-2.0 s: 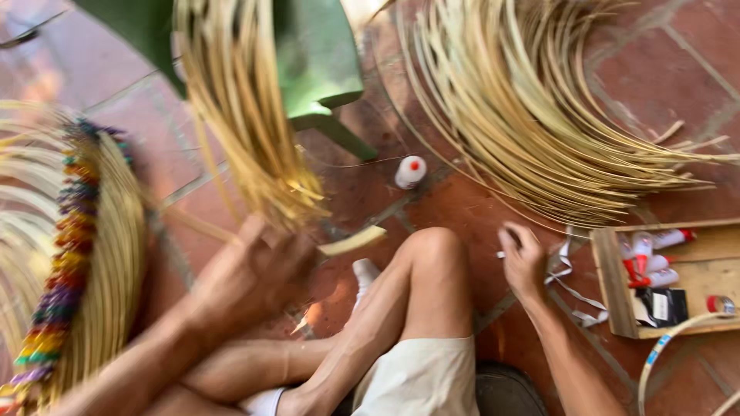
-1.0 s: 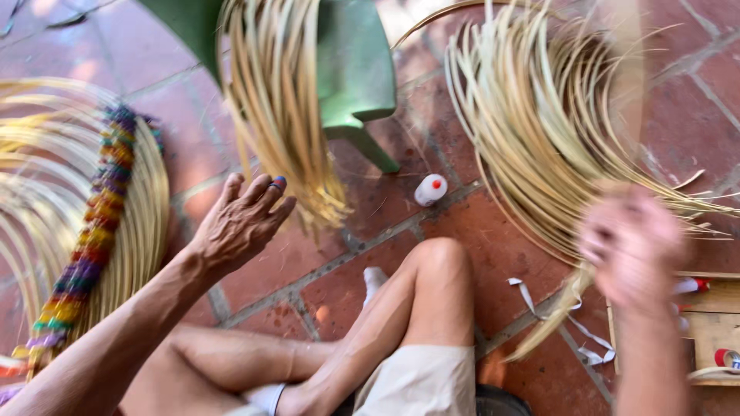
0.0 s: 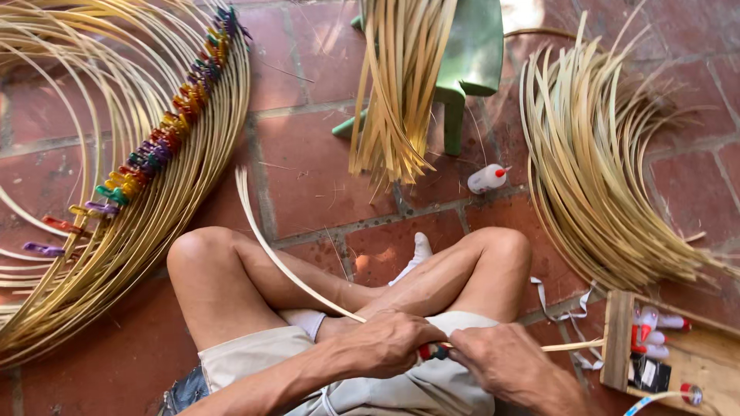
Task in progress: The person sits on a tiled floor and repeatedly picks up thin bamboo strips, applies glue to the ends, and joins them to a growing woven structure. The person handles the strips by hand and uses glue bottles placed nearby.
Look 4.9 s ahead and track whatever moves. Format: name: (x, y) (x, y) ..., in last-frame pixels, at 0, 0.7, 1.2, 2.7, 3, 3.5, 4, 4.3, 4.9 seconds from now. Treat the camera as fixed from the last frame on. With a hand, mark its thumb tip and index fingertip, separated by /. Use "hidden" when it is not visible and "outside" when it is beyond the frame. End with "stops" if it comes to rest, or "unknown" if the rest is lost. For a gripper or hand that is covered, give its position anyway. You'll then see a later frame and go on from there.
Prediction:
bunch of thin bamboo strips: (341, 311) (352, 333) (353, 347) (377, 47) hidden hidden hidden hidden hidden
bunch of thin bamboo strips: hidden hidden hidden hidden hidden (521, 195) (630, 224) outside (324, 242)
left hand: (421, 351)/(439, 345) (483, 400)/(520, 414) outside (381, 167)/(391, 163) (373, 164)/(381, 161) (352, 212)/(375, 198) (330, 299)/(352, 277) (339, 303)/(363, 282) (402, 359)/(419, 338)
right hand: (455, 355)/(464, 346) (631, 397)/(585, 350) (577, 415)/outside (545, 252)/(560, 240) (534, 246)/(553, 236) (536, 249)/(540, 251) (653, 340)/(647, 325) outside (442, 314)/(435, 294)

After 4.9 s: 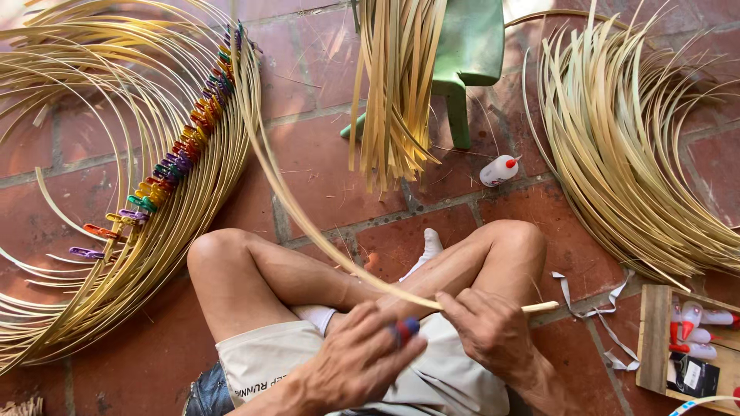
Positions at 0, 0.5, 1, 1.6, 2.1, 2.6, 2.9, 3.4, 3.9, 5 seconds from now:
bunch of thin bamboo strips: (324, 245) (350, 301) (351, 322) (327, 331) (333, 352) (309, 188) (382, 6) hidden hidden hidden
bunch of thin bamboo strips: hidden hidden hidden hidden hidden hidden hidden (602, 143) (620, 148) (693, 347)
left hand: (403, 363)/(418, 340) (426, 350)/(448, 354) (485, 392)/(513, 395) outside outside/(474, 409) (417, 278)/(437, 255) (375, 146)/(391, 143) (373, 159)/(404, 146) (340, 253)/(358, 234) (343, 285)/(359, 264)
right hand: (450, 314)/(441, 294) (520, 336)/(537, 322) (638, 377)/(615, 323) (506, 398)/outside (499, 351)/(498, 391) (581, 267)/(585, 258) (596, 216)/(616, 203) (622, 201)/(625, 211) (674, 190)/(677, 206) (527, 377)/(513, 369)

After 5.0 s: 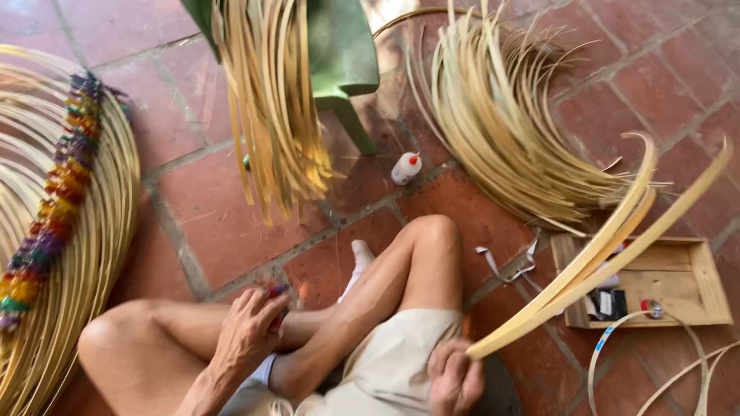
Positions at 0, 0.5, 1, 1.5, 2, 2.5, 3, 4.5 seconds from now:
bunch of thin bamboo strips: (578, 277) (262, 325) (276, 343) (277, 350) (250, 377) (272, 385) (232, 86) hidden
left hand: (276, 319)/(287, 292) (365, 364)/(367, 337) (390, 369)/(417, 361) (423, 374)/(447, 369) outside (434, 378)/(435, 353) (297, 209)/(317, 198) (292, 326)/(301, 303)
right hand: (465, 348)/(453, 344) (413, 348)/(410, 339) (447, 311)/(441, 258) (484, 336)/(444, 347) (446, 380)/outside (485, 297)/(472, 327) (487, 235)/(486, 229) (715, 300)/(693, 274)

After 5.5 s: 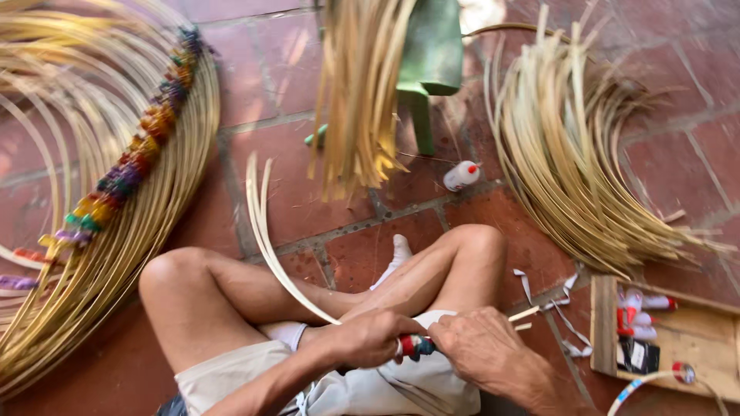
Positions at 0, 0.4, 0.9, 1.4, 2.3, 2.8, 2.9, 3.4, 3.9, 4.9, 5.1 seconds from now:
bunch of thin bamboo strips: (324, 315) (337, 325) (376, 333) (395, 343) (359, 335) (362, 336) (362, 337) (371, 334) (362, 343) (314, 342) (326, 354)
left hand: (394, 341)/(431, 336) (433, 353)/(449, 361) (493, 386)/(513, 384) (508, 379)/(533, 390) (474, 365)/(501, 370) (460, 375)/(493, 378) (453, 378)/(491, 379) (452, 381)/(494, 381) (481, 384)/(509, 381) outside outside/(483, 400)
right hand: (443, 340)/(443, 337) (588, 317)/(609, 266) (573, 373)/(614, 336) (568, 371)/(610, 336) (567, 338)/(601, 312) (551, 347)/(584, 317) (552, 350)/(574, 325) (565, 356)/(580, 344) (586, 369)/(567, 336) (485, 390)/outside (559, 338)/(540, 364)

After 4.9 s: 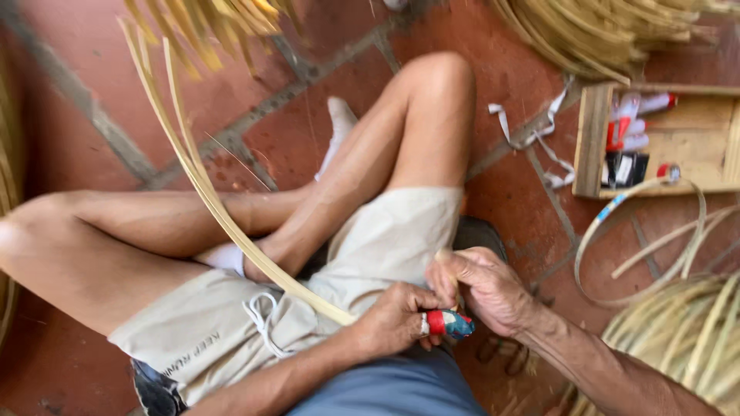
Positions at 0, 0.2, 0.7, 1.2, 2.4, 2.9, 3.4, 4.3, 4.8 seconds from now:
bunch of thin bamboo strips: (249, 248) (261, 262) outside hidden hidden hidden hidden hidden hidden
bunch of thin bamboo strips: hidden hidden hidden hidden outside outside (206, 241) (219, 233) (224, 236)
left hand: (446, 325)/(451, 327) (433, 287)/(450, 261) (213, 6)/outside outside (242, 194)/(242, 167) (268, 221)/(265, 198) (326, 242)/(351, 228) (374, 234)/(398, 231) (412, 230)/(430, 236)
right hand: (450, 252)/(456, 294) (537, 176)/(512, 212) (455, 178)/(431, 192) outside (682, 154)/(648, 121) (404, 235)/(412, 206) (375, 221)/(386, 208) (478, 168)/(477, 143) (480, 195)/(438, 196)

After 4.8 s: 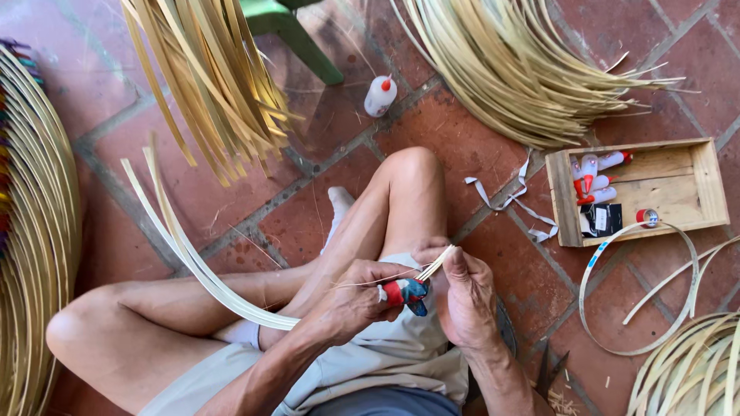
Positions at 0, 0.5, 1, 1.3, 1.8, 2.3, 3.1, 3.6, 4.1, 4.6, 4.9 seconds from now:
bunch of thin bamboo strips: (249, 311) (230, 308) (258, 341) (23, 231) outside outside hidden hidden hidden hidden hidden
bunch of thin bamboo strips: hidden hidden hidden hidden hidden hidden (441, 30) outside (570, 117) (226, 290) (235, 295)
left hand: (406, 292)/(423, 295) (436, 386)/(447, 387) (414, 338)/(417, 313) (351, 263)/(356, 251) (179, 120)/(185, 110) (262, 277)/(261, 250) (274, 288)/(274, 262) (278, 276)/(275, 252) (279, 270)/(277, 249) (324, 313)/(325, 297) (340, 286)/(370, 280)
right hand: (457, 256)/(424, 259) (444, 324)/(445, 367) (466, 238)/(455, 269) (465, 221)/(427, 221) (467, 101)/(477, 89) (471, 96)/(477, 90) (466, 86)/(478, 93) (538, 60)/(536, 48) (460, 269)/(445, 268) (369, 277)/(365, 275) (399, 267)/(415, 244)

